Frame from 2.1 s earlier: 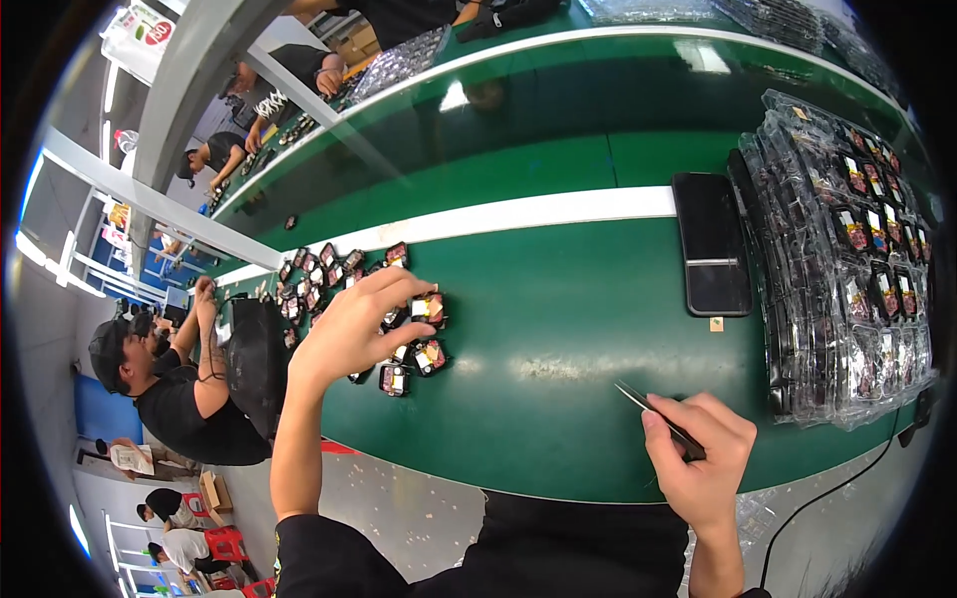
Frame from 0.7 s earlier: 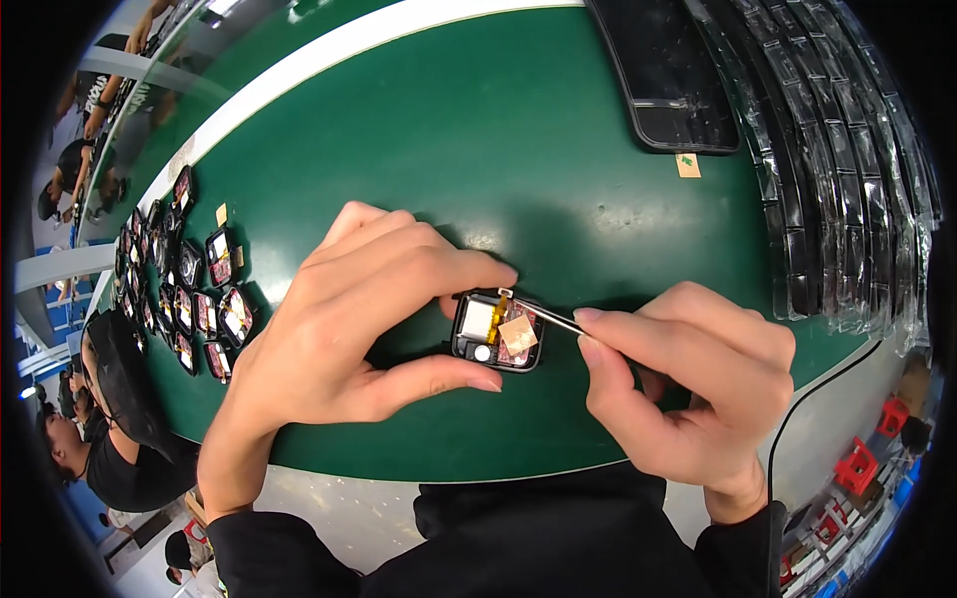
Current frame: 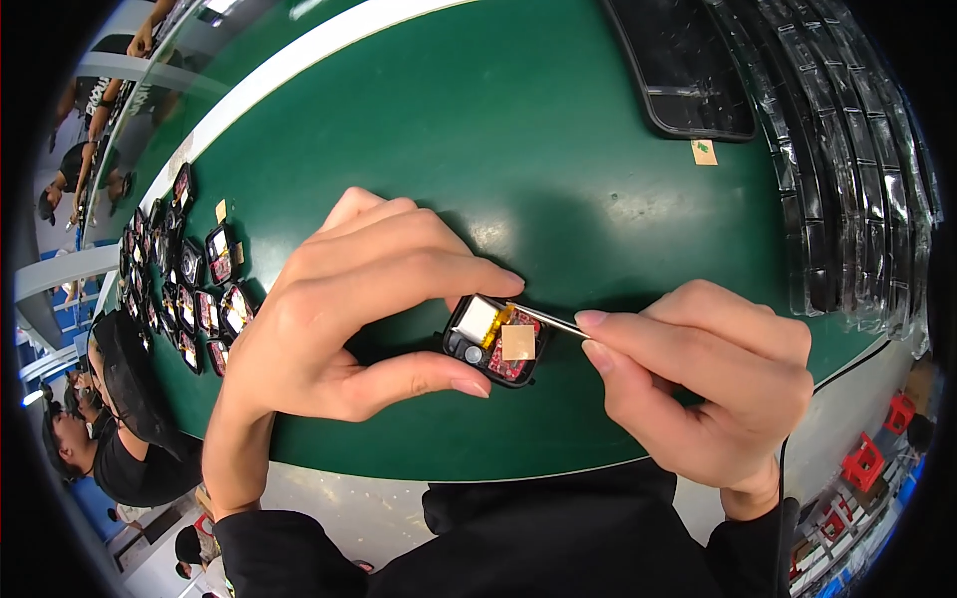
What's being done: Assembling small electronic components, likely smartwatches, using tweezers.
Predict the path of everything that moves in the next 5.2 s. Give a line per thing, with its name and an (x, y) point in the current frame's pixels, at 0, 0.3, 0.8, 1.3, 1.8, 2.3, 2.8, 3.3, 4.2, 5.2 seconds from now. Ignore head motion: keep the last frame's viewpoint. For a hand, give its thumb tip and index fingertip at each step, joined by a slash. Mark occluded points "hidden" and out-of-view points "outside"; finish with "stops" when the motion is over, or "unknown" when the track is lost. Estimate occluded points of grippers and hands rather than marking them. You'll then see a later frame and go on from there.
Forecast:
metal tweezers: (571, 326) (573, 325) (576, 333) (596, 334) (571, 327) (569, 332) (560, 324) (553, 331) (577, 335) (567, 347)
open smartwatch case with tan tab: (495, 339) (495, 340) (494, 341) (495, 340) (496, 334) (496, 336) (498, 327) (504, 321) (499, 328) (489, 349)
left hand: (484, 416)/(490, 281) (485, 418)/(491, 282) (486, 419)/(491, 287) (488, 415)/(491, 287) (489, 420)/(482, 275) (489, 422)/(477, 274) (489, 410)/(476, 267) (494, 391)/(480, 269) (490, 407)/(475, 267) (475, 427)/(477, 291)
right hand: (612, 337)/(593, 311) (612, 337)/(591, 311) (609, 341)/(590, 318) (624, 349)/(607, 319) (604, 335)/(586, 315) (605, 343)/(591, 323) (596, 348)/(581, 322) (581, 364)/(571, 323) (603, 355)/(598, 320) (598, 362)/(584, 336)

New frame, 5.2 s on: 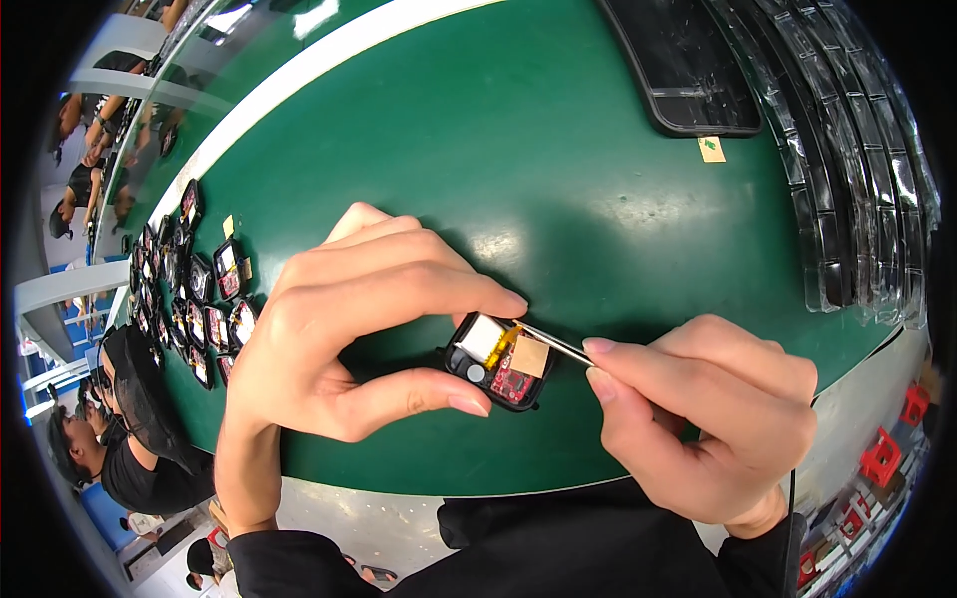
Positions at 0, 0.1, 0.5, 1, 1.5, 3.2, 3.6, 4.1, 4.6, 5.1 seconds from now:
metal tweezers: (580, 354) (580, 353) (580, 357) (576, 360) (580, 362) (573, 353) (666, 281) (627, 286) (586, 290) (609, 320)
open smartwatch case with tan tab: (501, 359) (501, 359) (500, 364) (499, 366) (501, 367) (491, 358) (547, 313) (444, 282) hidden hidden
left hand: (488, 439)/(487, 301) (485, 440)/(489, 302) (487, 443)/(495, 312) (487, 441)/(497, 313) (495, 440)/(498, 315) (482, 428)/(486, 314) (564, 373)/(553, 317) (484, 322)/(456, 259) unknown
right hand: (613, 369)/(597, 342) (613, 372)/(597, 344) (612, 368)/(592, 342) (610, 370)/(589, 345) (609, 370)/(590, 347) (596, 364)/(577, 342) (710, 313)/(714, 298) unknown

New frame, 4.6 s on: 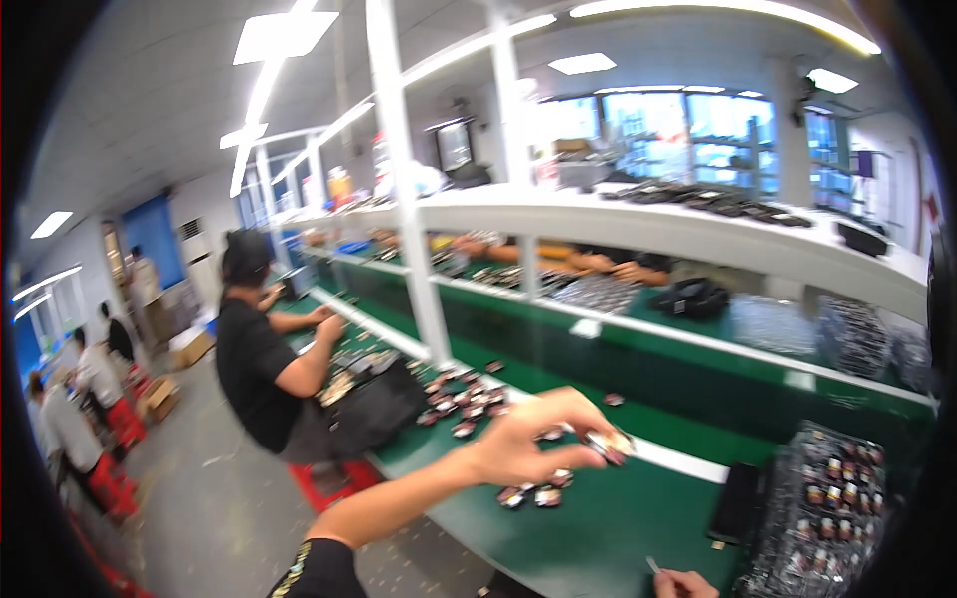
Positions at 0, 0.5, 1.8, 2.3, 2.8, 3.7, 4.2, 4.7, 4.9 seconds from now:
open smartwatch case with tan tab: (609, 446) (623, 177) hidden hidden hidden hidden hidden hidden hidden
open smartwatch case with red board: (615, 399) (615, 399) hidden (649, 542) (656, 557) (597, 584) (599, 582) (592, 585) (591, 586)
left hand: (599, 458)/(611, 424) (633, 176)/(622, 174) (654, 558)/(659, 542) (624, 561)/(640, 532) (630, 571)/(647, 542) (601, 576)/(632, 546) (604, 576)/(633, 543) (595, 575)/(627, 546) (594, 575)/(626, 547)

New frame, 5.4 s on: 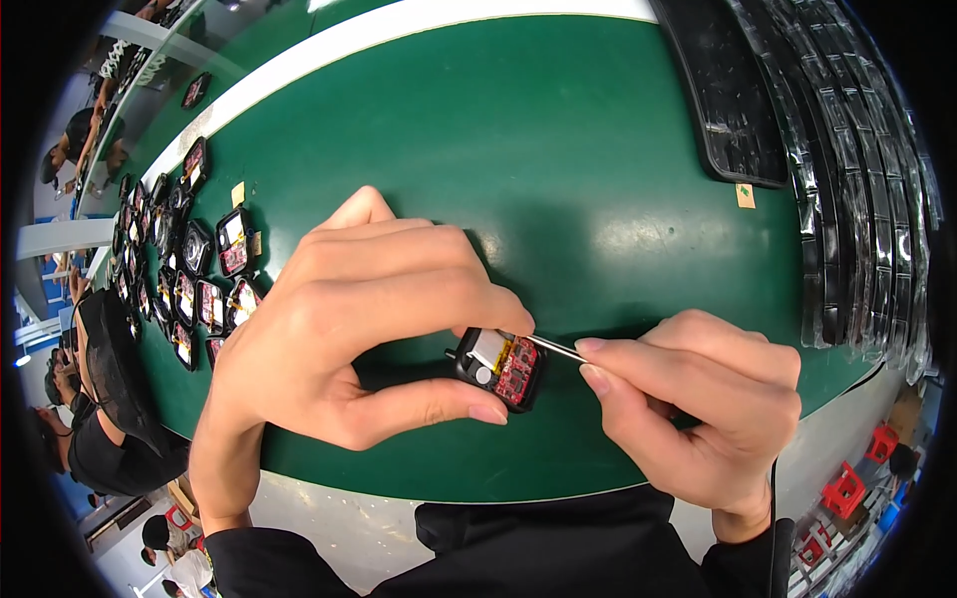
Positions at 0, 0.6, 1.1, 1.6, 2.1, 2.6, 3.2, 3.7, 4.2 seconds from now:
metal tweezers: (582, 356) (577, 359) (571, 366) (648, 334) (639, 322) (604, 307) (628, 344) (680, 336) (654, 343)
open smartwatch case with red board: (499, 366) (496, 366) (491, 368) (498, 341) hidden hidden hidden hidden hidden
open smartwatch case with red board: (196, 90) (196, 90) (196, 90) (196, 90) (196, 90) (196, 90) (280, 50) (500, 258) (524, 295)
left hand: (482, 434)/(493, 327) (477, 436)/(488, 327) (478, 429)/(488, 325) (477, 393)/(504, 294) unknown
right hand: (604, 362)/(589, 341) (601, 364)/(586, 345) (595, 378)/(598, 359) (658, 339)/(670, 310) (625, 320)/(635, 282) (601, 315)/(598, 288) (612, 346)/(611, 317) (663, 323)/(676, 291) (646, 344)/(646, 317)

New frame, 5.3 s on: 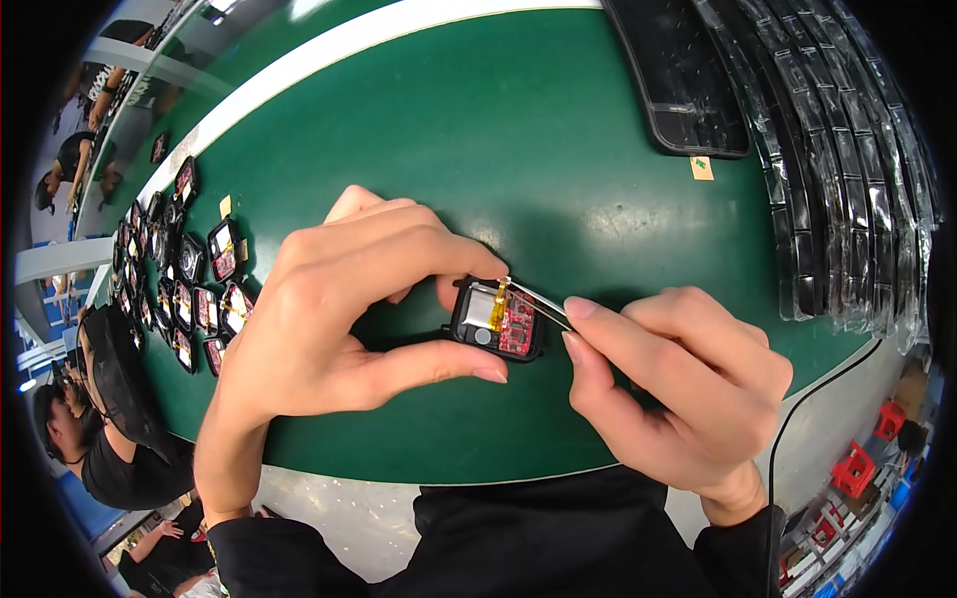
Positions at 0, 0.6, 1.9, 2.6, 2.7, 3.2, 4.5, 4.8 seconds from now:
metal tweezers: (565, 315) (564, 325) (633, 318) (625, 279) (599, 277) (596, 282) (665, 296) (639, 335)
open smartwatch case with red board: (160, 147) (160, 147) (160, 147) (160, 147) (160, 147) (160, 147) (463, 266) (489, 303)
left hand: (485, 396)/(480, 270) (463, 412)/(473, 281) (467, 368)/(490, 278) unknown
right hand: (591, 332)/(581, 306) (594, 332)/(580, 311) (619, 323)/(627, 297) (622, 291)/(622, 269) (595, 290)/(593, 274) (592, 301)/(590, 278) (644, 289)/(648, 256) (618, 328)/(624, 296)

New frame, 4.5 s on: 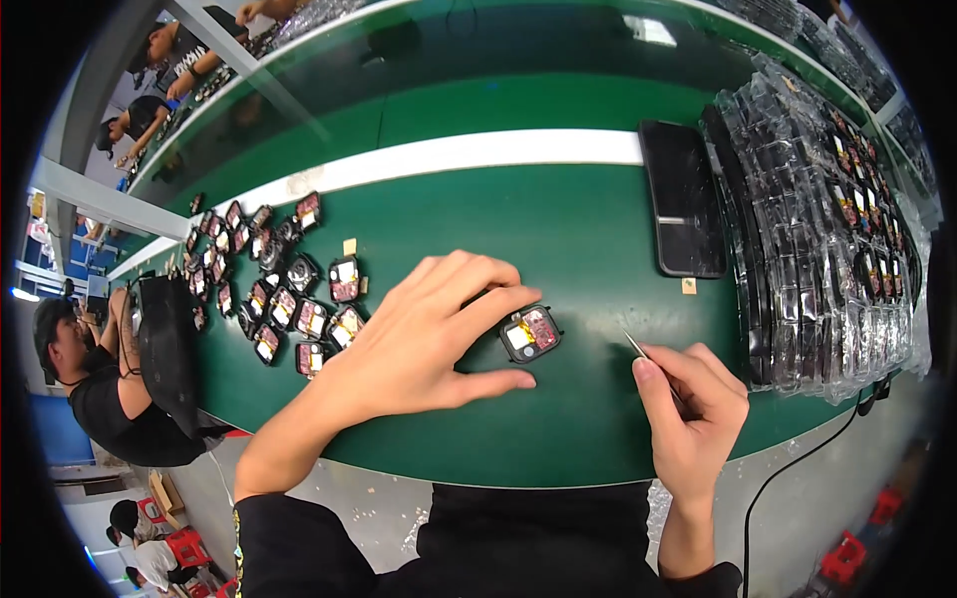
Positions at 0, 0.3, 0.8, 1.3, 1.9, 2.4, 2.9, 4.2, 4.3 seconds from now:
metal tweezers: (652, 368) (632, 390) (616, 379) (586, 388) (581, 382) stops
open smartwatch case with red board: (529, 333) (540, 358) (540, 375) (538, 384) (537, 381) (531, 387) stops
left hand: (515, 378)/(533, 296) (510, 382)/(539, 332) (509, 420)/(540, 344) (514, 426)/(535, 350) (516, 431)/(533, 348) (504, 435)/(525, 356) (504, 434)/(524, 358) (499, 421)/(527, 361) (497, 419)/(528, 360)
right hand: (639, 363)/(643, 341) (619, 386)/(624, 364) (608, 380)/(607, 360) (595, 399)/(594, 382) (593, 394)/(594, 372) (588, 397)/(581, 380) (585, 397)/(577, 382) (587, 395)/(581, 383) (592, 393)/(588, 380)

